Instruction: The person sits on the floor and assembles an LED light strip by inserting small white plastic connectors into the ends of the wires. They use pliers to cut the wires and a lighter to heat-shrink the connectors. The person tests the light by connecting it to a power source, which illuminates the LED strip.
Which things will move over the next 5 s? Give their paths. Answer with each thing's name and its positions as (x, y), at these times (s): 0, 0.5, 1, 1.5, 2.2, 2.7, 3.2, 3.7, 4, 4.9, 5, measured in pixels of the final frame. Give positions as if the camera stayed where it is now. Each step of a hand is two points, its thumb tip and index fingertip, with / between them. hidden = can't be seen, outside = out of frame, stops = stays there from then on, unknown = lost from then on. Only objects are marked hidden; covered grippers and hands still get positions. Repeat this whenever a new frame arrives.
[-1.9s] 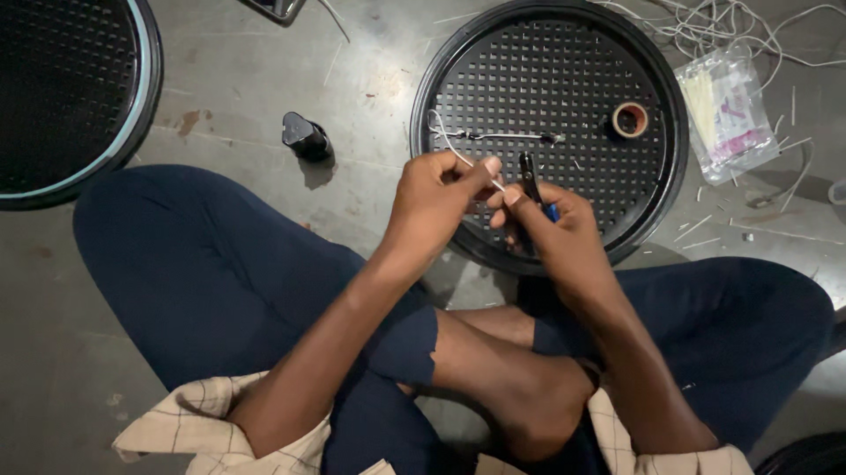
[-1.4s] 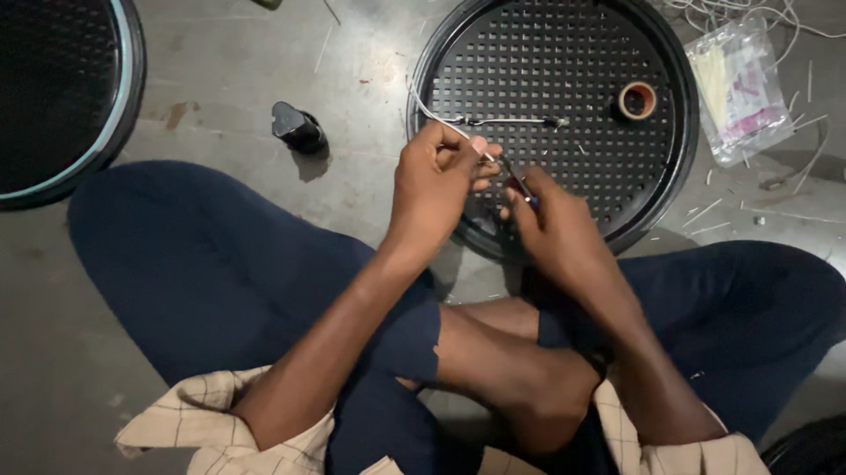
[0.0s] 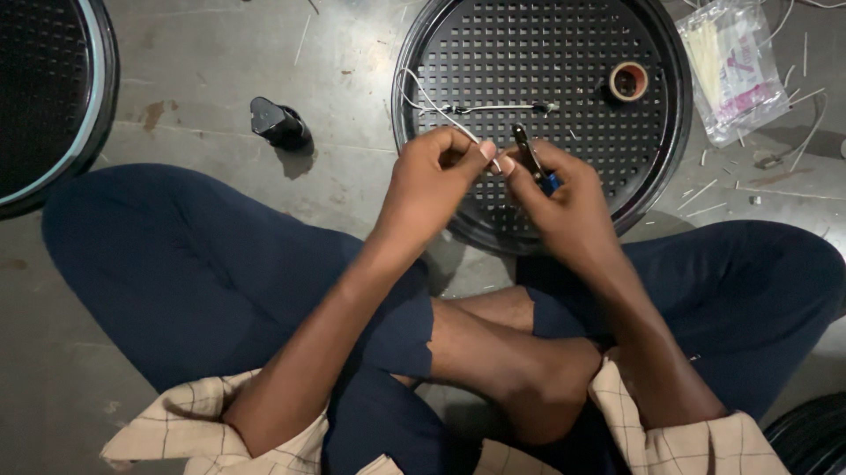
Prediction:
blue-handled wire cutters: (534, 164) (532, 161) (565, 144) (568, 156) (528, 173) (533, 175) (553, 160) (552, 162) (523, 170) stops
white LED lead wire: (449, 120) (465, 110) (472, 120) (438, 119) (433, 118) (473, 161) (486, 148) (474, 158) (465, 152) (472, 157) (471, 157)
left hand: (491, 146)/(484, 162) (496, 172)/(481, 169) (480, 182)/(465, 187) (515, 164)/(516, 159) (500, 146)/(497, 146) (511, 162)/(493, 160) (491, 131)/(485, 141) (503, 148)/(493, 152) (492, 136)/(485, 138) (502, 143)/(494, 151) (503, 144)/(495, 150)
right hand: (507, 168)/(503, 170) (512, 170)/(508, 163) (545, 153)/(545, 136) (541, 160)/(535, 158) (515, 182)/(522, 159) (522, 186)/(527, 179) (530, 156)/(509, 174) (524, 163)/(525, 164) (507, 176)/(514, 157) (502, 177)/(512, 173) (505, 182)/(518, 186)

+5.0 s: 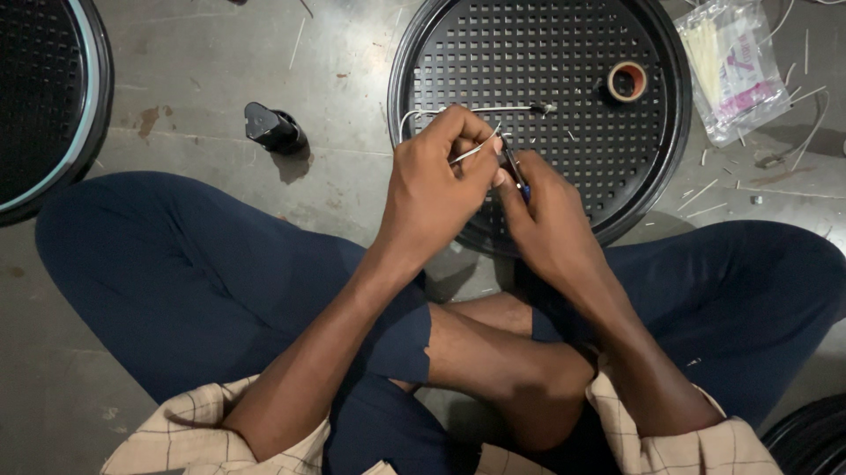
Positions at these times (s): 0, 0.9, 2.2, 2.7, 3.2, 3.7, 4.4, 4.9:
blue-handled wire cutters: (517, 173) (540, 163) (603, 198) stops
black battery pack: (275, 129) (275, 129) (319, 94) (380, 125) (469, 122) (482, 128) stops
white LED lead wire: (465, 154) (473, 130) (448, 182) (454, 181) (483, 171) (492, 165) (497, 158) (498, 171)
left hand: (497, 141)/(489, 147) (480, 129)/(480, 127) (333, 79)/(301, 83) (323, 67)/(368, 67) (481, 153)/(478, 95) (499, 154)/(491, 104) (493, 144)/(482, 99) (494, 145)/(482, 99)
right hand: (501, 179)/(514, 182) (519, 165)/(539, 136) (502, 162)/(506, 153) (507, 158)/(510, 151) (520, 152)/(516, 146) (515, 156)/(510, 153) stops

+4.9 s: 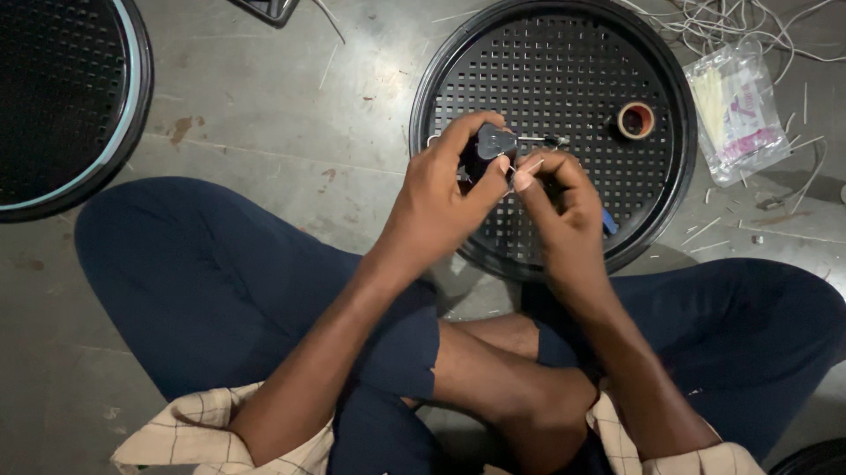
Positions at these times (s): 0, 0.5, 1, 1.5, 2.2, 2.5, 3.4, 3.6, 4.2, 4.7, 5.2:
black battery pack: (490, 146) (503, 158) (501, 164) (498, 162) (499, 163) (499, 164) (499, 166) (496, 164) (499, 162) (503, 162) (505, 168)
white LED lead wire: (508, 189) (433, 136) (431, 135) (429, 135) (432, 135) (431, 134) (430, 136) (427, 132) (430, 125) (435, 125) (436, 128)
left hand: (505, 163)/(497, 120) (510, 183)/(510, 128) (509, 187)/(509, 128) (510, 184)/(510, 126) (508, 186)/(507, 130) (507, 188)/(507, 135) (504, 190)/(505, 131) (503, 189)/(503, 133) (504, 186)/(504, 128) (507, 187)/(505, 129) (509, 190)/(507, 131)
right hand: (520, 178)/(519, 174) (533, 161)/(533, 151) (530, 173)/(524, 145) (530, 172)/(523, 146) (529, 168)/(523, 148) (529, 164)/(528, 150) (529, 169)/(522, 153) (528, 174)/(522, 156) stops

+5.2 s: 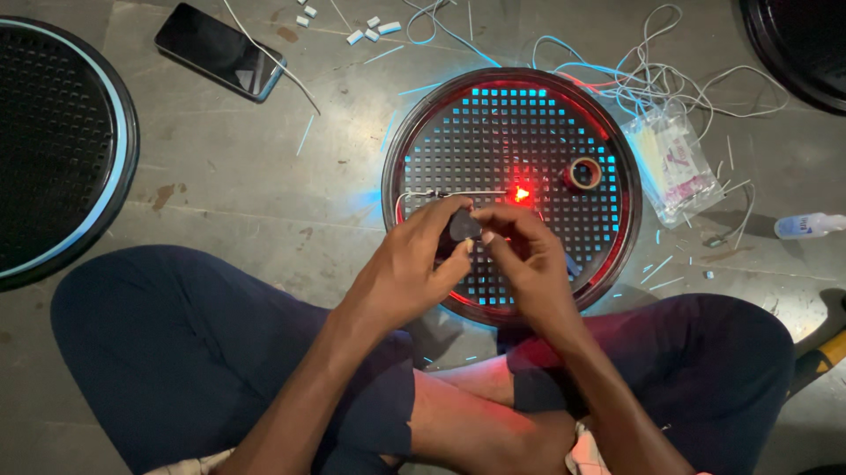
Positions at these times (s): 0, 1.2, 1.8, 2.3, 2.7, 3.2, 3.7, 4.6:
blue-handled wire cutters: (571, 264) (571, 264) (571, 264) (599, 244) (680, 213) (605, 203) (622, 203) (622, 203)
black battery pack: (461, 228) hidden (299, 177) (299, 177) (299, 177) hidden hidden hidden
round black perforated panel: (510, 197) (510, 197) (510, 179) (519, 171) (498, 122) (484, 123) (474, 130) (669, 262)
white LED lead wire: (403, 199) (412, 245) (412, 245) (429, 230) (417, 176) (406, 213) (364, 192) (602, 277)
roll of black tape: (583, 174) (583, 174) (613, 201) (607, 221) (688, 218) (590, 224) (575, 218) hidden
left hand: (469, 248)/(463, 198) (315, 168)/(282, 144) (409, 197)/(377, 181) (430, 173)/(399, 150) (396, 136)/(368, 90) (389, 197)/(330, 178) (371, 167)/(359, 178) (580, 267)/(541, 198)
right hand: (485, 237)/(478, 218) (561, 208)/(584, 184) (586, 206)/(614, 198) (571, 235)/(592, 232) (660, 217)/(687, 220) (567, 225)/(592, 221) (559, 209)/(558, 205) outside/(829, 468)

